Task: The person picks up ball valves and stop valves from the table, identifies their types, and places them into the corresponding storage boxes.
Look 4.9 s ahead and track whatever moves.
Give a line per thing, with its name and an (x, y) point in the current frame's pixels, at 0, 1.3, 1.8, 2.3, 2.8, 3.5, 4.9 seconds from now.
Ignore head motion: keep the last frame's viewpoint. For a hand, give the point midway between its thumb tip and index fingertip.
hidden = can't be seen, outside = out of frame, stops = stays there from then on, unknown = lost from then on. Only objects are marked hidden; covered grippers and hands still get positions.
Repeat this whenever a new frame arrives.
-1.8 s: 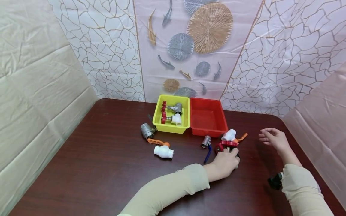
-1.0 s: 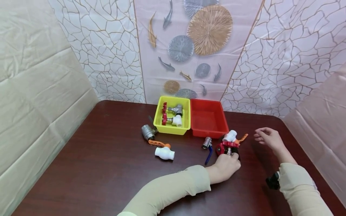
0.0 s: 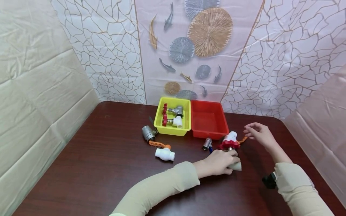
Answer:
grey plastic stop valve with red handwheel: (231, 154) (193, 131) (178, 127) (173, 125) (172, 125) (175, 117) (171, 104)
left hand: (238, 165) (199, 142) (185, 137) (179, 135) (178, 135) (181, 126) (177, 113)
right hand: (248, 127) (231, 124) (214, 123) (199, 121) (192, 120) stops

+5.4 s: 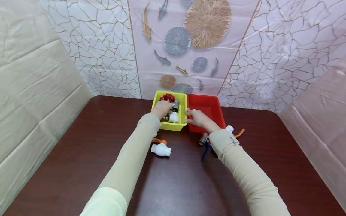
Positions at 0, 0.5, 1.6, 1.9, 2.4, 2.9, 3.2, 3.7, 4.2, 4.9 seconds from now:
left hand: (173, 110) (174, 111) (173, 112) (173, 112) (172, 114) (165, 110) (158, 105) (156, 112) stops
right hand: (188, 116) (188, 116) (188, 116) (188, 116) (188, 116) (187, 118) (187, 119) (187, 119) (187, 118) (198, 118)

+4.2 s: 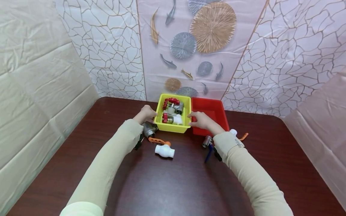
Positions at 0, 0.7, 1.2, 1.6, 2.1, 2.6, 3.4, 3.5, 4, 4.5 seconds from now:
right hand: (191, 121) (202, 120) (211, 123) (219, 127) (227, 139) (230, 144) (229, 151) (228, 150) (227, 150) (227, 148)

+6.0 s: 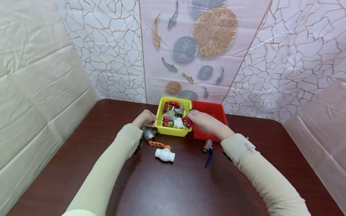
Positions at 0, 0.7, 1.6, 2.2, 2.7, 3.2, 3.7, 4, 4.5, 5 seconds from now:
black stop valve with red handwheel: (190, 121) (183, 118) (177, 120) (178, 118) (178, 118) (178, 118) (178, 118) (177, 118) (180, 118) (180, 118)
right hand: (193, 121) (185, 120) (177, 126) (179, 128) (180, 127) (180, 126) (182, 125) (185, 124) (192, 123) (206, 118)

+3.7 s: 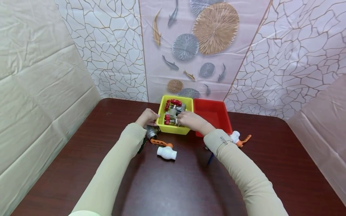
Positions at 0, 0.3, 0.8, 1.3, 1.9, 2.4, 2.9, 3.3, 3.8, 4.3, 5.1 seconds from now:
left hand: (163, 117) (163, 116) (162, 117) (162, 117) (163, 116) (163, 123) (160, 125) (157, 127) (158, 129) stops
right hand: (183, 123) (186, 122) (194, 121) (208, 116) (229, 116) (234, 120) (234, 124) stops

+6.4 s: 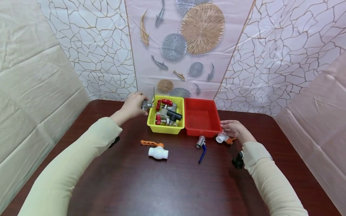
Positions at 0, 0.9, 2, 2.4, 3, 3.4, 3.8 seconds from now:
large steel ball valve with dark lever: (146, 104) (189, 100) (199, 121) stops
left hand: (152, 108) (192, 105) (202, 124) stops

